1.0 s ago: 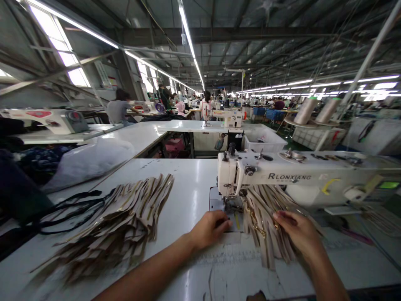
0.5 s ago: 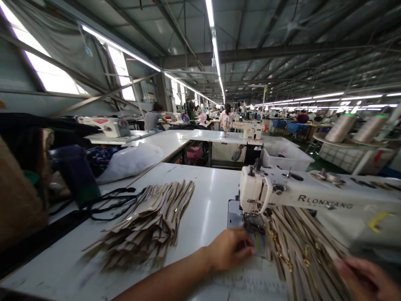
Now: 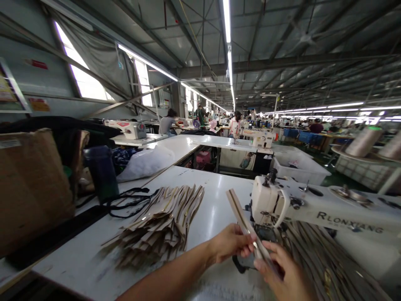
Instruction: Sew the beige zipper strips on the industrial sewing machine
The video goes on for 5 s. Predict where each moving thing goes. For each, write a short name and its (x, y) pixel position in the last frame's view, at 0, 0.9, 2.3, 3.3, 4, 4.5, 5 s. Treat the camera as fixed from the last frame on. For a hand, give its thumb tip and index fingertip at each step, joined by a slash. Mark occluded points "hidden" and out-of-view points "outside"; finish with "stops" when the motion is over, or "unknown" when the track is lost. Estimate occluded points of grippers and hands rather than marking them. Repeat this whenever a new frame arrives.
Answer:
beige zipper strip: (251, 234) (248, 240) (246, 242) (253, 236) (254, 239) (255, 240) (257, 240)
left hand: (258, 237)/(254, 249) (253, 227)/(253, 231) (247, 238)/(252, 238) (254, 232)/(255, 236) (254, 230)/(255, 234) (255, 241)/(257, 235) (253, 246)/(256, 242)
right hand: (258, 262)/(257, 253) (249, 237)/(242, 241) (257, 257)/(250, 253) (263, 258)/(256, 250) (263, 255)/(256, 248) (264, 258)/(257, 248) (266, 265)/(258, 258)

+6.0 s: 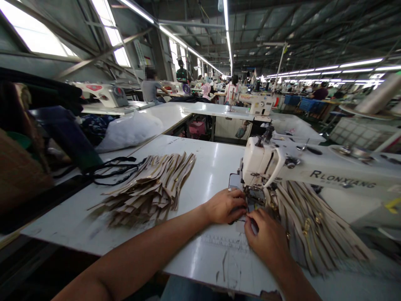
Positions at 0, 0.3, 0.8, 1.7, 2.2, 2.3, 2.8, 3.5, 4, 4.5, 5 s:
beige zipper strip: (246, 196) (245, 192) (244, 190) (238, 185) (222, 194) (221, 192) (220, 215) (245, 223) (249, 244) stops
left hand: (246, 213)/(247, 209) (245, 208)/(248, 203) (243, 207)/(245, 192) (241, 206)/(244, 188) (220, 219)/(216, 222) (221, 221)/(217, 223) (233, 242)/(236, 243) (240, 201)/(238, 195) (243, 207)/(248, 205) (245, 206)/(250, 207) (246, 205)/(249, 206)
right hand: (250, 218)/(249, 222) (249, 214)/(246, 212) (249, 215)/(246, 209) (246, 219)/(240, 214) unknown

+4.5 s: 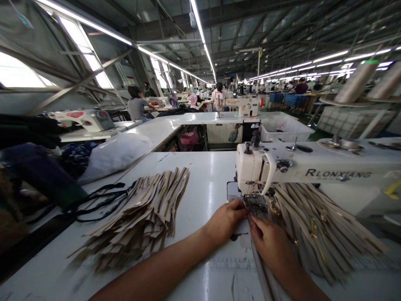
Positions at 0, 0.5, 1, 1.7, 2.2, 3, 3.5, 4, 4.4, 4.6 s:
beige zipper strip: (259, 261) (260, 259) (259, 259) (261, 266) (261, 266) (261, 271) (262, 269) (253, 243) (251, 229) (251, 228)
right hand: (255, 223)/(248, 216) (255, 222)/(247, 220) (254, 223)/(248, 217) (253, 220)/(248, 211) (254, 220)/(247, 214) (261, 239)/(251, 233) (258, 233)/(250, 230) (252, 219)/(247, 214) (252, 218)/(247, 210) (251, 218)/(247, 210)

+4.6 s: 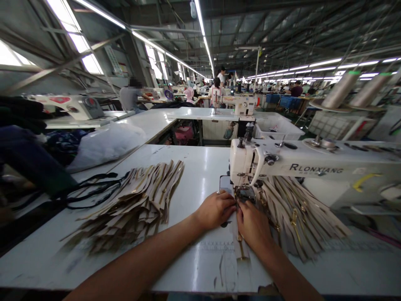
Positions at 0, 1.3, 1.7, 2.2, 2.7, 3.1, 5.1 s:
beige zipper strip: (239, 217) (227, 223) (224, 228) (153, 172) (170, 182) stops
left hand: (235, 208)/(238, 207) (219, 218)/(222, 213) (220, 231)/(224, 219) (154, 170)/(158, 160) (154, 172)/(148, 171) (234, 201)/(232, 202) unknown
right hand: (240, 208)/(237, 202) (232, 216)/(227, 205) (230, 222)/(219, 213) (231, 218)/(223, 212) (230, 220)/(221, 215) (286, 222)/(290, 220) unknown

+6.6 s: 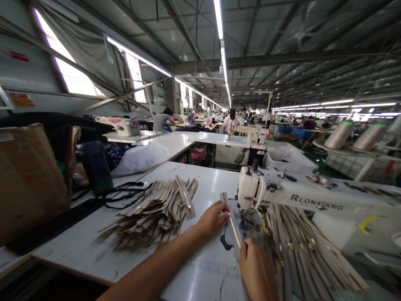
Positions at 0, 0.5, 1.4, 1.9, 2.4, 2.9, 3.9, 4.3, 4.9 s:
beige zipper strip: (234, 227) (238, 231) (239, 223) stops
left hand: (228, 215)/(230, 213) (238, 227)/(243, 227) (240, 218)/(242, 220) (243, 216)/(243, 219) (242, 216)/(243, 220) (241, 220)/(244, 219) (241, 226)/(241, 218) (242, 238)/(247, 236) (242, 236)/(245, 238)
right hand: (249, 243)/(243, 248) (251, 245)/(244, 239) (248, 237)/(242, 234) (247, 236)/(243, 234) (248, 239)/(244, 233) (249, 239)/(243, 232) (248, 239)/(244, 232) (249, 247)/(248, 245) (249, 245)/(247, 250)

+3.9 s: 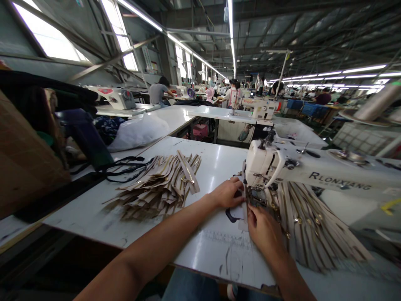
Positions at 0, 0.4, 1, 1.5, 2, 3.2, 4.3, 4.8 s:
beige zipper strip: (246, 199) (248, 198) (247, 200) (246, 193) (246, 193) (241, 191) hidden hidden
left hand: (245, 202)/(245, 194) (246, 213)/(251, 211) (246, 211)/(249, 212) (245, 205)/(245, 207) (244, 198)/(245, 199) (241, 190)/(241, 192) unknown
right hand: (252, 213)/(247, 207) (254, 221)/(252, 219) (253, 219)/(251, 223) (252, 212)/(248, 209) (253, 211)/(247, 203) (248, 214)/(243, 204) unknown

